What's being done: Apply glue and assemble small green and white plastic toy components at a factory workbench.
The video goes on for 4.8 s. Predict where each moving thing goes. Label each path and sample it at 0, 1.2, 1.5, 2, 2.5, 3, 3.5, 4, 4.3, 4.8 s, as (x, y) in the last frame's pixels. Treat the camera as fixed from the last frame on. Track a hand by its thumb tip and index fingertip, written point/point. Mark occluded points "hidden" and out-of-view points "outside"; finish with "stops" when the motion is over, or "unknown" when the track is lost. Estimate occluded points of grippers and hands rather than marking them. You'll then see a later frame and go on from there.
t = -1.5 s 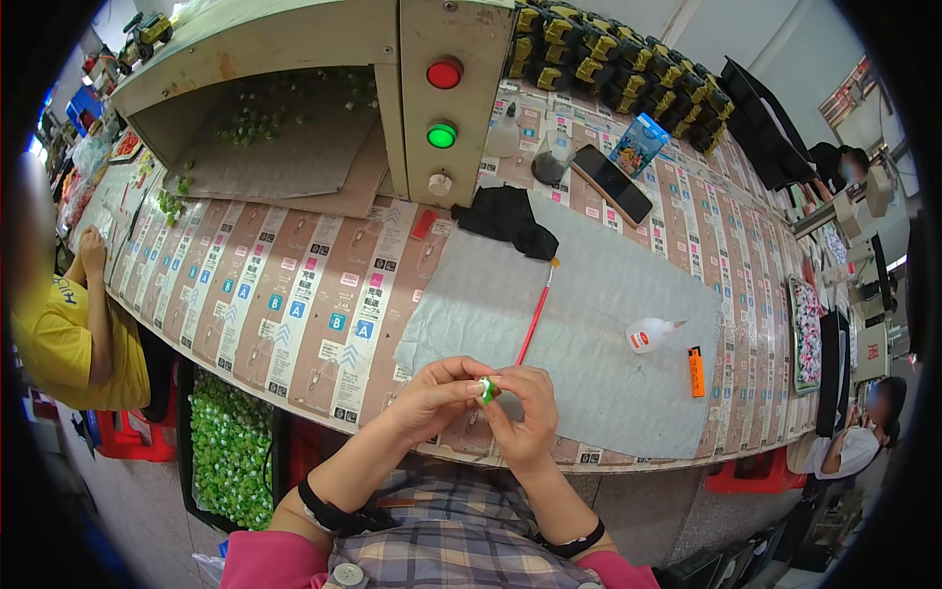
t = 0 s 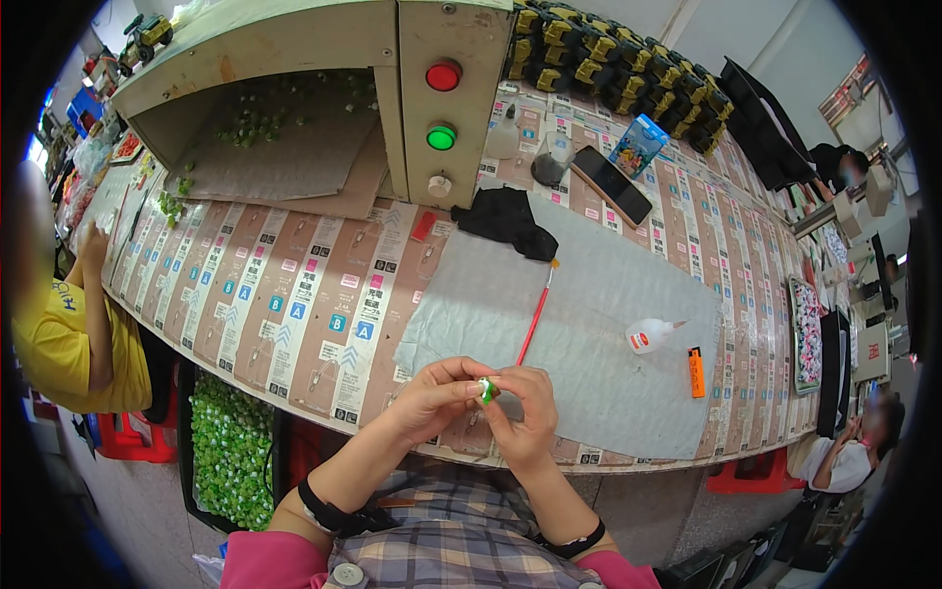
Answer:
small green and white toy figure: (486, 390) (354, 361) hidden hidden hidden hidden hidden hidden hidden hidden
left hand: (475, 386)/(488, 374) (341, 364)/(350, 343) (222, 418)/(218, 421) (253, 176)/(260, 162) (386, 121)/(386, 107) (378, 102)/(379, 88) (387, 113)/(387, 98) (351, 123)/(347, 108) (330, 130)/(330, 118) (424, 353)/(432, 334)
right hand: (484, 395)/(496, 382) (508, 401)/(518, 380) (516, 393)/(518, 375) (499, 391)/(498, 379) (473, 390)/(474, 375) (471, 388)/(471, 375) (465, 390)/(466, 377) (462, 390)/(464, 381) (467, 386)/(468, 378) (479, 385)/(477, 377)

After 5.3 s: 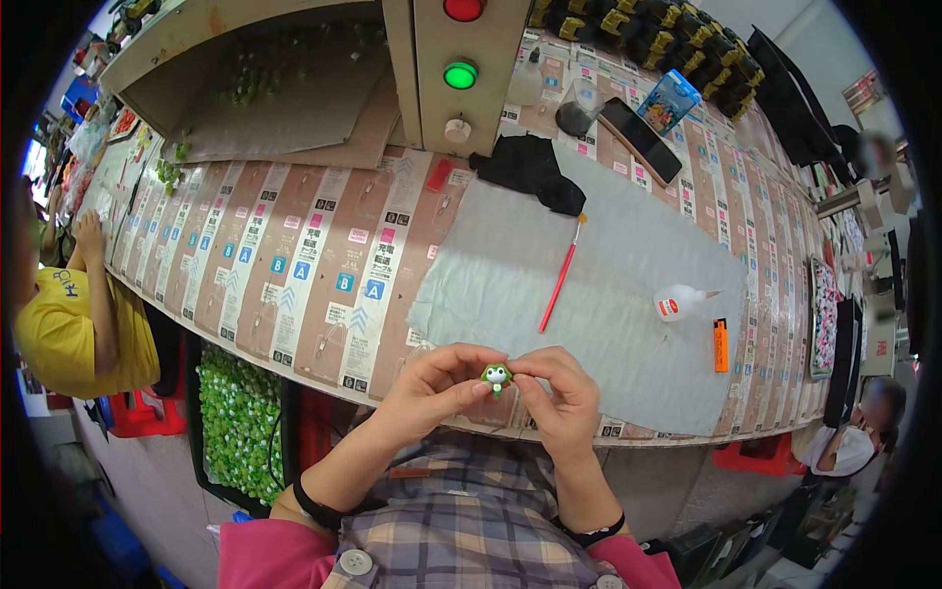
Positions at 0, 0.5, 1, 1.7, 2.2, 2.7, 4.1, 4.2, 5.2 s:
small green and white toy figure: (496, 378) (503, 386) (503, 394) (507, 391) (510, 395) (514, 392) (509, 401) stops
left hand: (484, 386)/(501, 355) (488, 391)/(509, 363) (488, 396)/(505, 374) (488, 402)/(504, 368) (487, 392)/(506, 378) (492, 392)/(510, 378) (492, 408)/(516, 376) stops

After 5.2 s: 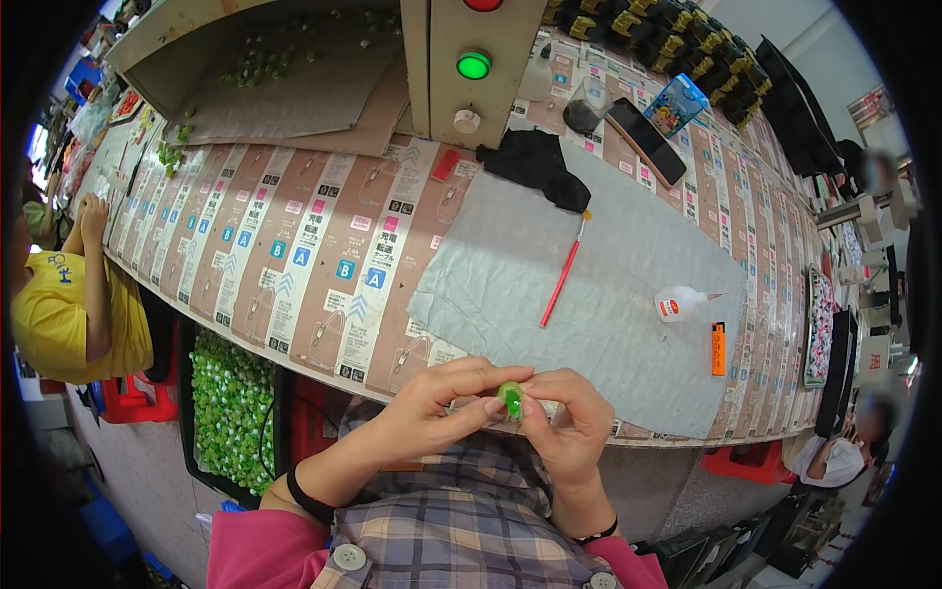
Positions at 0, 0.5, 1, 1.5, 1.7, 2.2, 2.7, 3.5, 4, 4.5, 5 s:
small green and white toy figure: (511, 398) (500, 402) (516, 397) (493, 386) (503, 389) (491, 385) (483, 382) (483, 382) (486, 381) (477, 385) (479, 390)
white glue bottle with red label: (679, 303) (679, 303) (679, 303) (679, 303) (680, 304) (637, 399) (612, 421) (605, 422) (612, 419) (688, 334) (672, 327)
left hand: (492, 403)/(519, 375) (489, 400)/(519, 382) (501, 407)/(527, 371) (488, 394)/(503, 370) (496, 398)/(511, 369) (486, 400)/(501, 367) (477, 397)/(491, 366) (478, 398)/(492, 367) (480, 396)/(492, 366) (467, 391)/(487, 371) (472, 401)/(493, 377)
right hand: (521, 398)/(528, 389) (513, 408)/(531, 383) (509, 409)/(530, 381) (675, 334)/(714, 326) (658, 314)/(689, 300) (635, 428)/(637, 373) (603, 451)/(624, 402) (592, 451)/(618, 406) (608, 445)/(625, 402) (677, 334)/(694, 322) (681, 328)/(708, 325)

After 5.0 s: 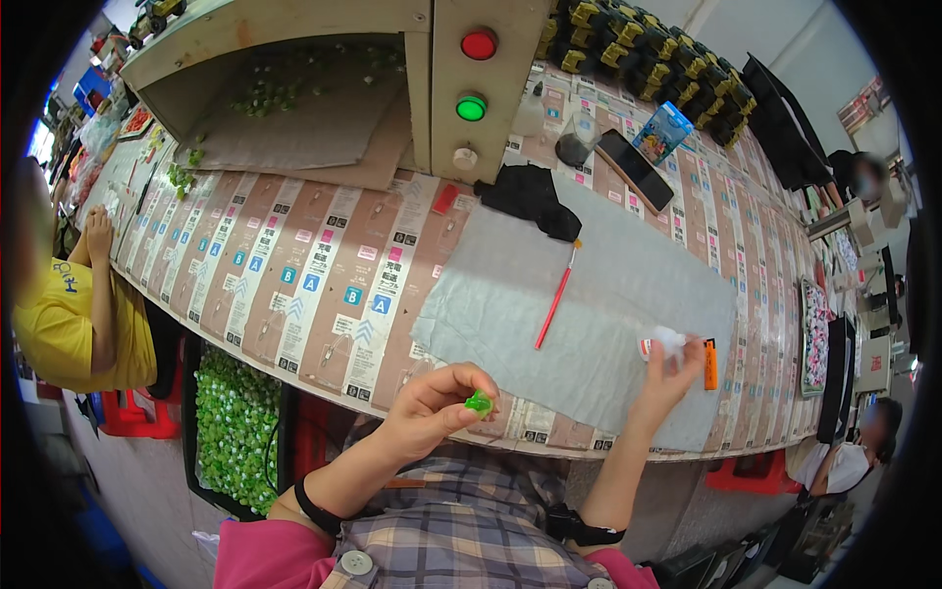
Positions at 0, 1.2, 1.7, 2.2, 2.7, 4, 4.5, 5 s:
small green and white toy figure: (478, 403) (491, 426) (489, 427) (485, 417) (465, 396) (483, 382) (483, 386) (458, 362)
red-handled paintbrush: (558, 297) (558, 297) (558, 297) (558, 297) (562, 330) (599, 434) (620, 420) (609, 379)
right hand: (671, 346)/(697, 342) (488, 441)/(490, 393) (484, 442)/(491, 394) (486, 430)/(491, 378) (563, 281)/(570, 259) (518, 403)/(518, 410) (532, 403)/(530, 408) (543, 372)/(535, 379)

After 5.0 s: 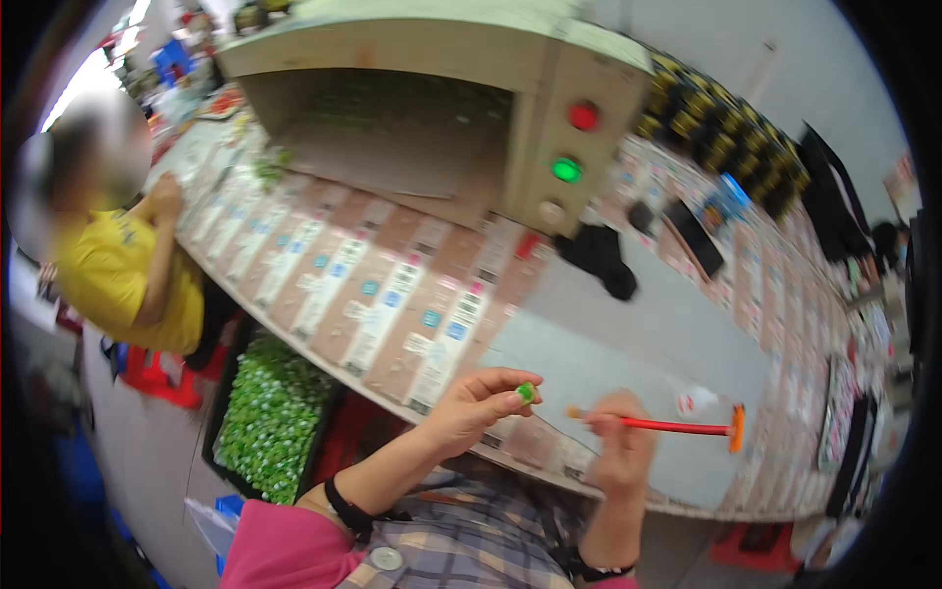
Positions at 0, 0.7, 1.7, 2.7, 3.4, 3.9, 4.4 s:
small green and white toy figure: hidden hidden hidden (504, 244) (550, 421) (558, 433) (552, 433)
red-handled paintbrush: (655, 424) (641, 361) (638, 343) stops
left hand: (511, 394)/(530, 377) (275, 405)/(274, 410) (457, 144)/(462, 131) (500, 244)/(509, 229) (542, 433)/(553, 378) (541, 432)/(559, 389) (538, 433)/(551, 415)
right hand: (600, 412)/(591, 418) (654, 378)/(653, 358) (616, 369)/(621, 362) (630, 371)/(632, 363) (557, 435)/(564, 416) stops

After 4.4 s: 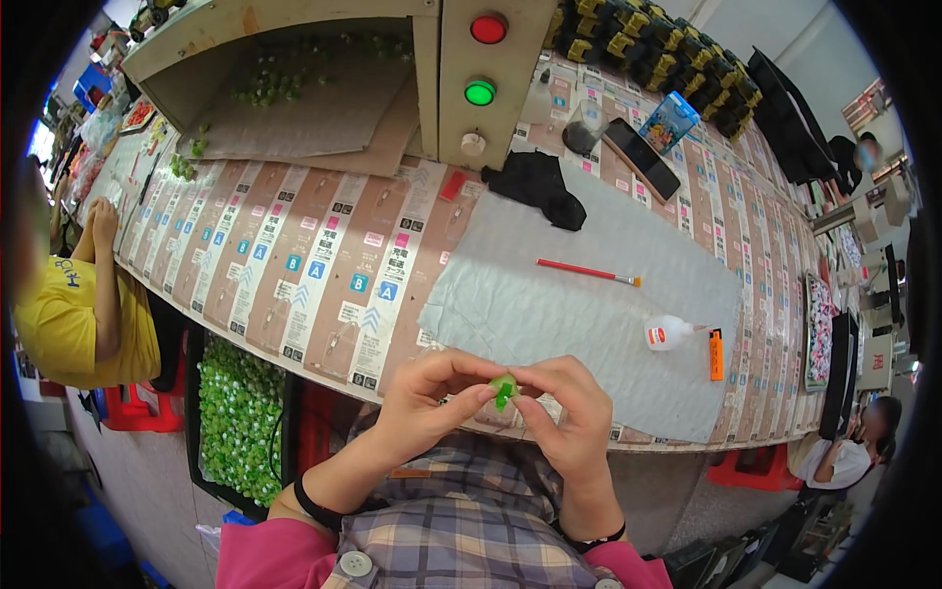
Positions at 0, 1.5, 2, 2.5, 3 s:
left hand: (487, 393)/(498, 369) (488, 394)/(505, 367) (503, 412)/(528, 375) (498, 405)/(524, 385) (496, 394)/(515, 374)
right hand: (516, 398)/(519, 370) (510, 410)/(518, 379) (512, 409)/(527, 389) (522, 397)/(532, 380) (670, 334)/(694, 321)

